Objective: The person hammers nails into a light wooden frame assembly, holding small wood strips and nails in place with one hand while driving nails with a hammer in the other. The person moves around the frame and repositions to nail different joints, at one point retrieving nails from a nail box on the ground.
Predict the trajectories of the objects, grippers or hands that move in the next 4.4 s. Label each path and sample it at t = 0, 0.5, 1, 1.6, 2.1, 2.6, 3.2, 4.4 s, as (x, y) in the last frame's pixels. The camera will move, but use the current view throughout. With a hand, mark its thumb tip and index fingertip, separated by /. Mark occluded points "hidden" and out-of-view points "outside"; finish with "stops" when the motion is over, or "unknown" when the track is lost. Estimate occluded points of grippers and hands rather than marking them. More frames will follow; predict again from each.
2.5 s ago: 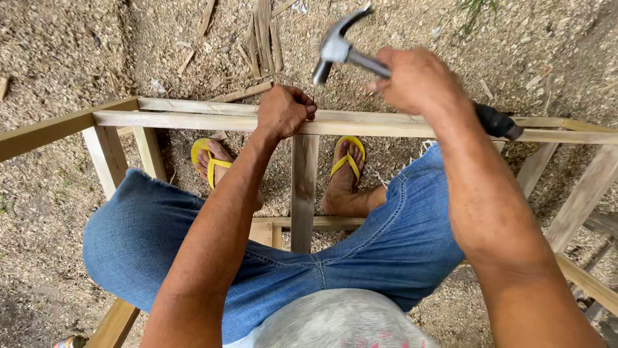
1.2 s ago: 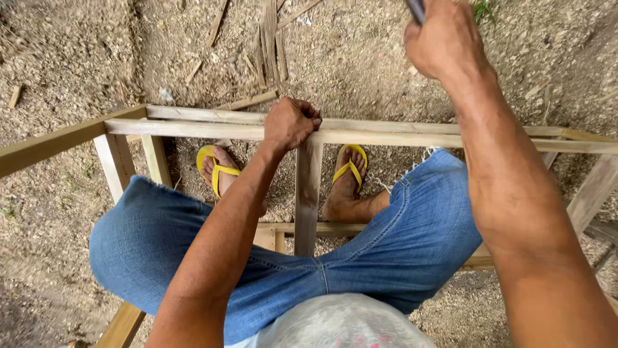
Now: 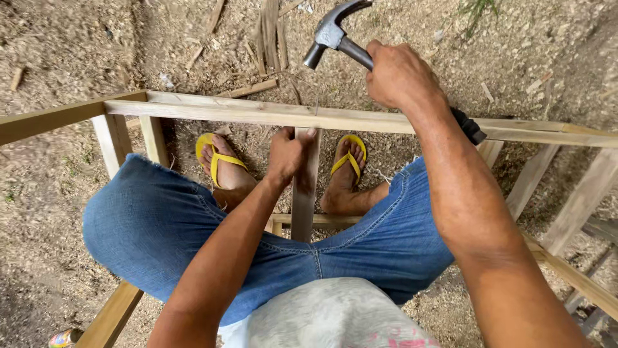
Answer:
claw hammer with black grip: (381, 70) (372, 90) (408, 61) (468, 26) (437, 10) (385, 83) (419, 30) (386, 81)
left hand: (309, 130)/(304, 131) (316, 127)/(309, 137) (318, 126)/(306, 139) (316, 127)/(307, 141) (317, 125)/(309, 137) (317, 125)/(304, 140) (315, 125)/(308, 132) (318, 120)/(308, 126)
right hand: (377, 77)/(376, 63) (379, 99)/(361, 89) (407, 70)/(400, 61) outside (437, 5)/(431, 8) (385, 76)/(365, 57) (416, 38)/(409, 19) (391, 86)/(380, 74)

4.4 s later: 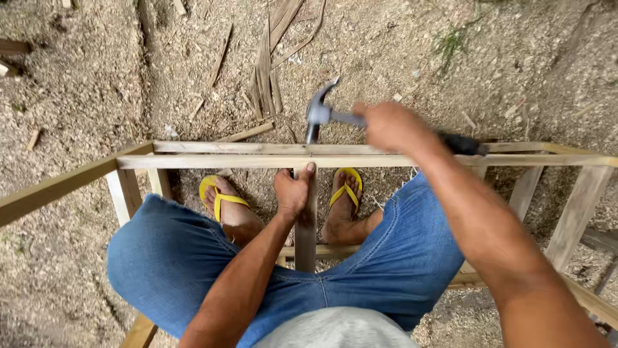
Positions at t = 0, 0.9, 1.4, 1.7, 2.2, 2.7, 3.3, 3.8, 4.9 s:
claw hammer with black grip: (372, 123) (380, 117) (364, 123) (341, 122) (325, 117) (324, 113) (335, 95) (316, 115) (366, 119)
thin steel nail: hidden hidden hidden hidden hidden hidden (318, 122) (305, 132) (303, 145)
left hand: (312, 160)/(304, 165) (314, 162)/(307, 170) (312, 163)/(298, 171) (303, 167)/(294, 140) (318, 150)/(312, 104) (295, 107)/(309, 128) (284, 107)/(292, 124) (308, 139)/(304, 138) (305, 152)/(302, 149)
right hand: (376, 127)/(366, 116) (380, 129)/(361, 108) (360, 137)/(353, 130) (323, 142)/(331, 133) (313, 135)/(313, 127) (307, 129)/(310, 129) (316, 110)/(326, 111) (305, 127)/(313, 127) (374, 126)/(352, 114)

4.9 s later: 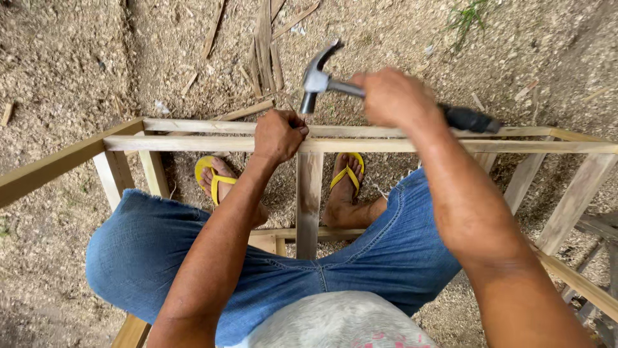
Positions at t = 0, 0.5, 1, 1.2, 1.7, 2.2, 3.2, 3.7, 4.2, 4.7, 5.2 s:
claw hammer with black grip: (375, 96) (388, 70) (411, 34) (379, 96) (390, 74) (398, 38) (378, 98) (369, 107) (383, 80) (432, 33) (421, 34)
left hand: (307, 130)/(303, 127) (306, 130)/(303, 127) (306, 130)/(302, 127) (307, 132)/(303, 129) (307, 133)/(302, 127) (293, 129)/(284, 129) (303, 146)/(299, 150) (304, 143)/(298, 150) (303, 143)/(300, 146) (304, 144)/(295, 147) (304, 145)/(300, 151)
right hand: (383, 103)/(359, 90) (383, 83)/(378, 60) (386, 50)/(387, 18) (385, 103)/(365, 87) (389, 89)/(377, 64) (390, 57)/(397, 34) (394, 72)/(387, 53) (381, 106)/(360, 87) (387, 83)/(375, 71) (404, 42)/(408, 25) (413, 26)/outside

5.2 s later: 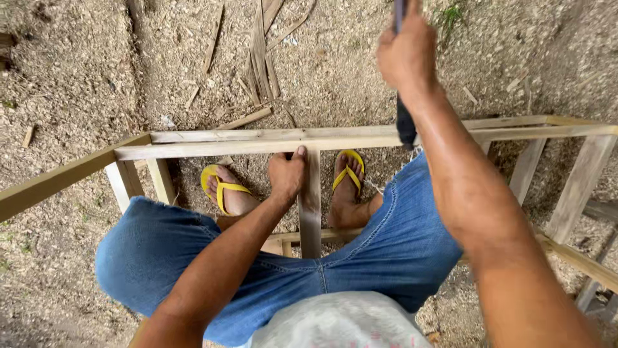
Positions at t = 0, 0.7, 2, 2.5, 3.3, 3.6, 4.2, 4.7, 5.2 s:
claw hammer with black grip: (400, 34) (362, 94) (354, 139) (442, 263) (547, 343) outside outside outside outside
thin steel nail: hidden hidden hidden hidden outside (537, 326) outside (552, 274) (536, 189)
left hand: (302, 147)/(299, 154) (303, 143)/(294, 145) (307, 159)/(303, 172) (391, 236)/(422, 269) (465, 308)/(468, 331) (522, 339)/(529, 321) (615, 340)/outside (547, 260)/(546, 256) (540, 178)/(537, 178)
right hand: (392, 27)/outside (352, 103)/(344, 98) (346, 150)/(350, 139) (421, 290)/(425, 269) (523, 342)/(526, 337) (604, 329)/(602, 339) outside outside outside

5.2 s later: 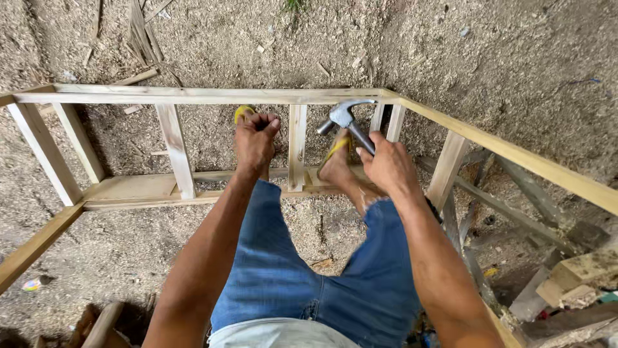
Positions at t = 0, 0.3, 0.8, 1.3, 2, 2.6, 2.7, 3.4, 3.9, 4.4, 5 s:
claw hammer with black grip: (374, 151) (354, 87) (342, 68) (349, 65) (342, 77) (363, 41) (359, 41) (363, 38) (352, 54) (342, 62) (340, 70)
thin steel nail: (274, 128) (292, 87) (300, 94) stops
left hand: (278, 122)/(278, 122) (297, 77)/(295, 76) (305, 81)/(304, 81) (305, 81)/(304, 84) (306, 84)/(304, 82) (306, 87)/(303, 86) (307, 87)/(305, 87) (307, 88)/(304, 86) (295, 89)/(290, 90) (304, 103)/(292, 109) (307, 103)/(297, 112)
right hand: (361, 150)/(371, 145) (347, 91)/(355, 78) (332, 71)/(338, 67) (342, 71)/(347, 67) (350, 76)/(343, 61) (356, 48)/(359, 39) (356, 44)/(363, 32) (358, 49)/(362, 36) (355, 65)/(353, 52) (346, 71)/(341, 60) (344, 76)/(335, 63)

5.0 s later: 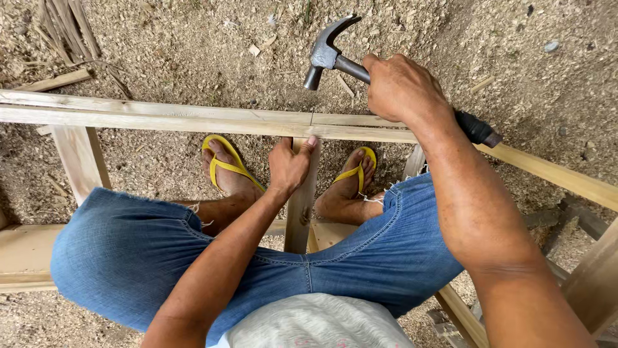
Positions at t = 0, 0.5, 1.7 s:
claw hammer with black grip: (379, 81) (385, 79) (390, 95)
right hand: (385, 92)/(369, 71) (388, 88)/(379, 72) (399, 104)/(384, 87)

